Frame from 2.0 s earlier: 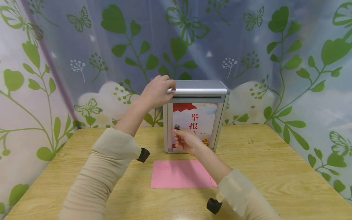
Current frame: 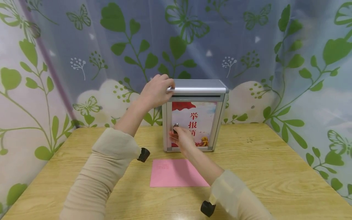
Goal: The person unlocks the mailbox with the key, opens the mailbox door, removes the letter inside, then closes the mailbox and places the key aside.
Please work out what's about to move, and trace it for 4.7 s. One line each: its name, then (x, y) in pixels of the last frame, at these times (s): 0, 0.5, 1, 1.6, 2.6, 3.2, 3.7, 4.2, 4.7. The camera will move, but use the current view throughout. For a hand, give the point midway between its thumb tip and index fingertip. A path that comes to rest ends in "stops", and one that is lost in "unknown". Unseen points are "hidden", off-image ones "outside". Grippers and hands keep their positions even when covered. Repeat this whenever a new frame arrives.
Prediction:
small key with black head: (175, 130) (176, 130) (176, 132) (180, 135) (195, 144) (207, 153) (214, 157) (219, 166) hidden
right hand: (174, 127) (176, 129) (174, 130) (179, 134) (194, 145) (205, 152) (213, 156) (218, 163) unknown

